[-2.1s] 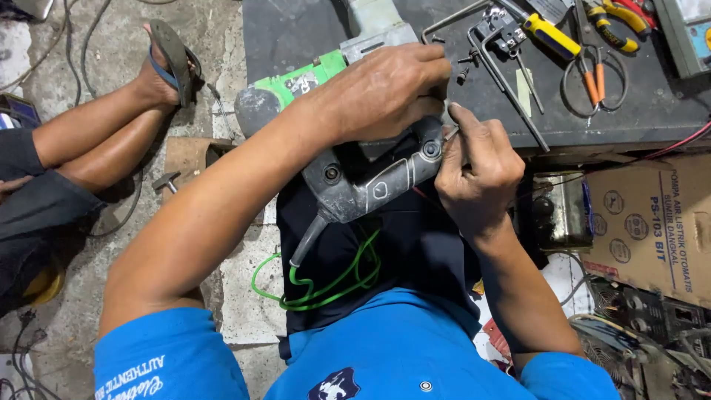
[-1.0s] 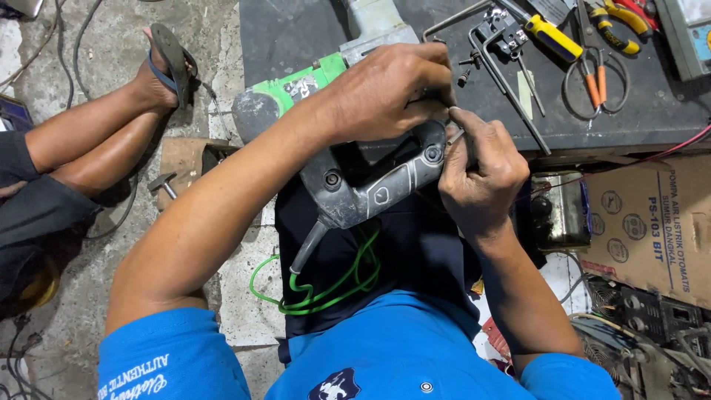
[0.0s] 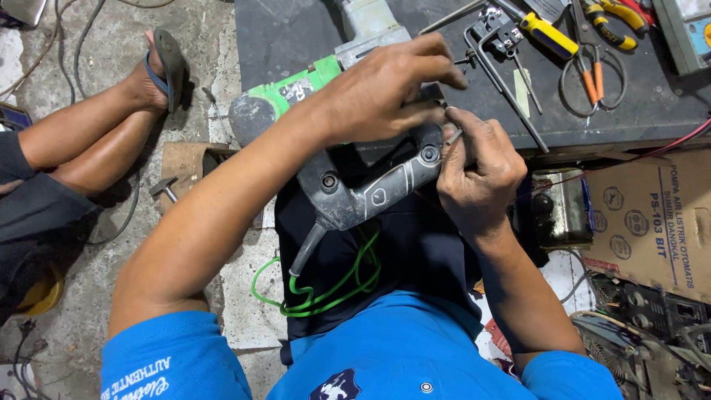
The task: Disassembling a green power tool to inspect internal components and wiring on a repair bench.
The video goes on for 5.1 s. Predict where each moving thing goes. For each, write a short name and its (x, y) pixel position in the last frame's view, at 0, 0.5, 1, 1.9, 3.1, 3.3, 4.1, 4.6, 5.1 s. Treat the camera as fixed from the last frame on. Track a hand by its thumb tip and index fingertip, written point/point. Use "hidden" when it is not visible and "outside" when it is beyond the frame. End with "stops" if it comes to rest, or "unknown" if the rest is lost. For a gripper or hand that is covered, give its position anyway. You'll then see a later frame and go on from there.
silver L-shaped hex key: (453, 136) (469, 131) (457, 132) (464, 112) (488, 81) (423, 130) hidden hidden (337, 180)
left hand: (447, 121)/(460, 87) (445, 119)/(428, 100) (441, 111)/(435, 108) (458, 76)/(442, 81) (305, 204)/(293, 182) (297, 199)/(288, 182) (302, 184)/(331, 165) (295, 181)/(327, 165) (288, 173)/(331, 155)
right hand: (456, 125)/(453, 110) (461, 123)/(456, 111) (456, 125)/(448, 112) (441, 108)/(459, 84) (505, 74)/(478, 81) (433, 130)/(407, 101) (331, 190)/(347, 206) (336, 186)/(345, 205) (330, 193)/(359, 168)

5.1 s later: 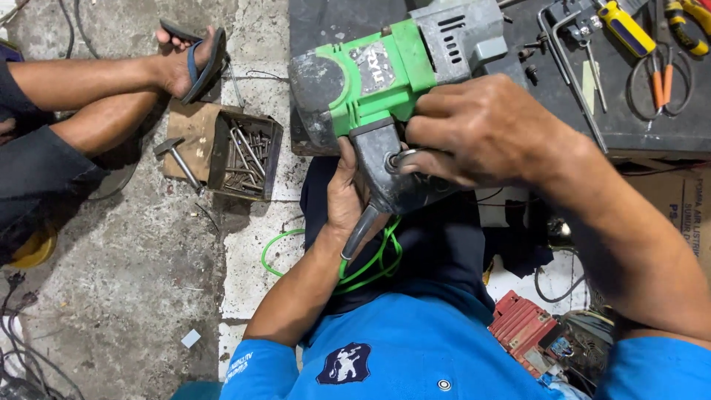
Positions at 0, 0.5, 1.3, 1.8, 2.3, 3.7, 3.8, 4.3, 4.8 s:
silver L-shaped hex key: (409, 154) (428, 149) (401, 193) (436, 140) hidden hidden hidden (421, 161) hidden
left hand: (341, 141)/(387, 127) (353, 163)/(395, 135) (355, 163)/(396, 142) (353, 163)/(393, 134) (364, 156)/(396, 142) (352, 163)/(393, 134) (352, 162)/(395, 134) (354, 161)/(397, 140) (356, 160)/(386, 142)
right hand: (401, 167)/(433, 144) (449, 162)/(439, 146) (381, 259)/(382, 225) (470, 131)/(471, 119) (336, 214)/(289, 174) (457, 119)/(475, 107) (450, 140)/(502, 134) (429, 157)/(438, 149) (420, 148)/(434, 165)

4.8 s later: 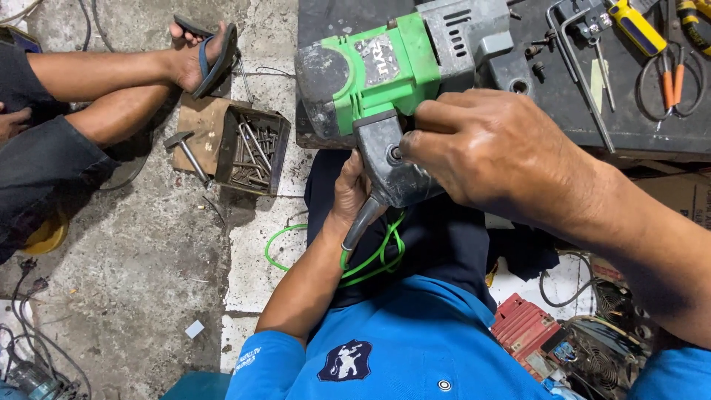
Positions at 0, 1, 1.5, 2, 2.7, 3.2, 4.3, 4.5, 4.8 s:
silver L-shaped hex key: hidden hidden (387, 117) (418, 123) (417, 138) (398, 135) (384, 122) (418, 132) (424, 124)
left hand: (357, 152)/(388, 136) (411, 157)/(404, 130) (391, 145)/(377, 147) (408, 144)/(394, 145) (401, 150)/(411, 119) (409, 144)/(395, 133) (405, 143)/(396, 140) (406, 137)/(387, 153) (408, 142)/(398, 144)
right hand: (417, 137)/(431, 155) (398, 106)/(400, 118) (386, 143)/(413, 107) (392, 137)/(386, 120) (384, 143)/(388, 120) (392, 138)/(388, 118) (386, 138)/(387, 120) (377, 144)/(391, 117) (391, 140)/(391, 128)

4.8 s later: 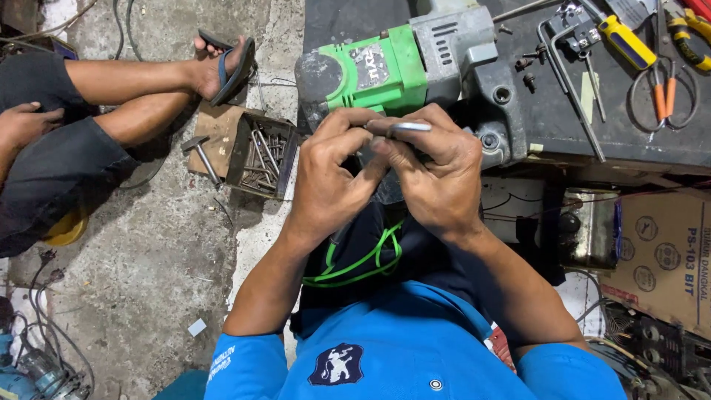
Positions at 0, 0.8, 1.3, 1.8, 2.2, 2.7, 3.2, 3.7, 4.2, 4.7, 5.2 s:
silver L-shaped hex key: (407, 127) (383, 138) (397, 108) (404, 128) (378, 134) (386, 107) (399, 142) (377, 130) (379, 124) (375, 116) (390, 137)
left hand: (391, 143)/(384, 146) (388, 146)/(383, 148) (391, 147)/(385, 146) (390, 145)/(386, 142) (391, 145)/(391, 129) (389, 151)/(388, 138) (391, 151)/(380, 146) (386, 152)/(389, 128) (393, 149)/(390, 129) (380, 149)/(378, 148) (383, 144)/(379, 136)
right hand: (376, 141)/(376, 129) (382, 136)/(372, 118) (375, 136)/(377, 103) (379, 136)/(373, 111) (376, 138)/(373, 106) (381, 137)/(376, 108) (381, 140)/(376, 110) (377, 140)/(372, 113) (386, 136)/(379, 104) (367, 144)/(373, 123) (376, 137)/(374, 120)

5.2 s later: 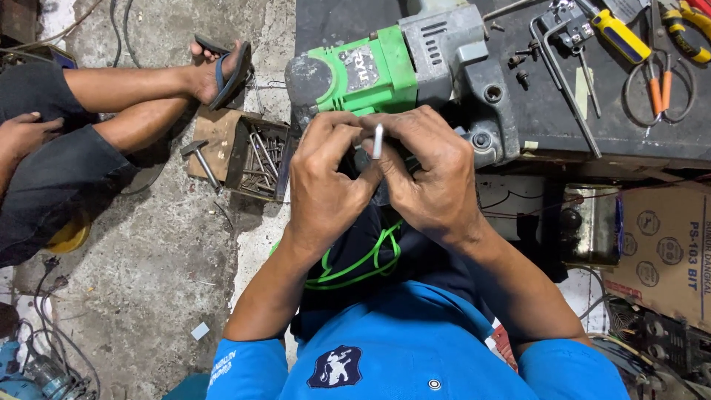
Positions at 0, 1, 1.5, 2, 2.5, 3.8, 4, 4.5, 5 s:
silver L-shaped hex key: (378, 139) (390, 111) (486, 94) (564, 79) (579, 60) (523, 97) stops
left hand: (375, 145)/(370, 138) (343, 159)/(362, 133) (346, 159)/(366, 142) (385, 158)/(381, 137) (386, 160)/(380, 140) (332, 142)/(382, 135) (331, 145)/(374, 136) (345, 155)/(351, 139) (340, 150)/(371, 136)
right hand: (366, 139)/(363, 122) (363, 159)/(373, 125) (412, 124)/(397, 115) (540, 99)/(546, 95) (581, 67)/(567, 79) (324, 172)/(378, 139) (335, 163)/(382, 159) (334, 163)/(380, 156) (327, 168)/(382, 152)

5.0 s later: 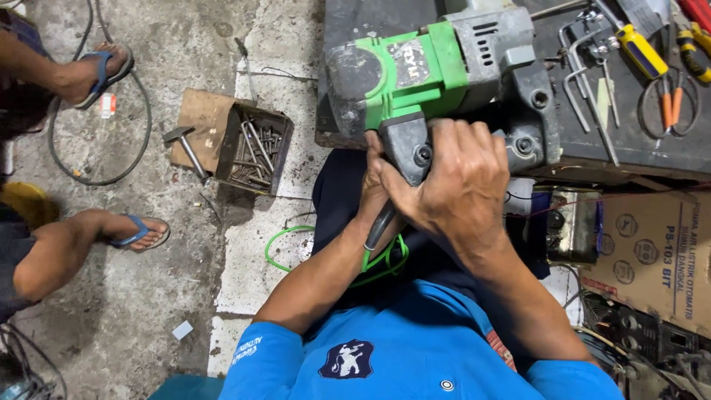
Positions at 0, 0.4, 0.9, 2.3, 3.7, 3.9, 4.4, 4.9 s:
left hand: (366, 144)/(394, 130) (377, 154)/(370, 132) (359, 145)/(378, 127) (446, 213)/(436, 161) (348, 161)/(374, 157) (459, 114)/(531, 50) (497, 104)/(547, 30) (475, 97)/(551, 25)
right hand: (377, 163)/(433, 148) (381, 151)/(428, 142) (373, 155)/(426, 133) (467, 199)/(446, 152) (494, 109)/(545, 84) (490, 100)/(544, 105) (502, 98)/(548, 109) (505, 109)/(571, 66)

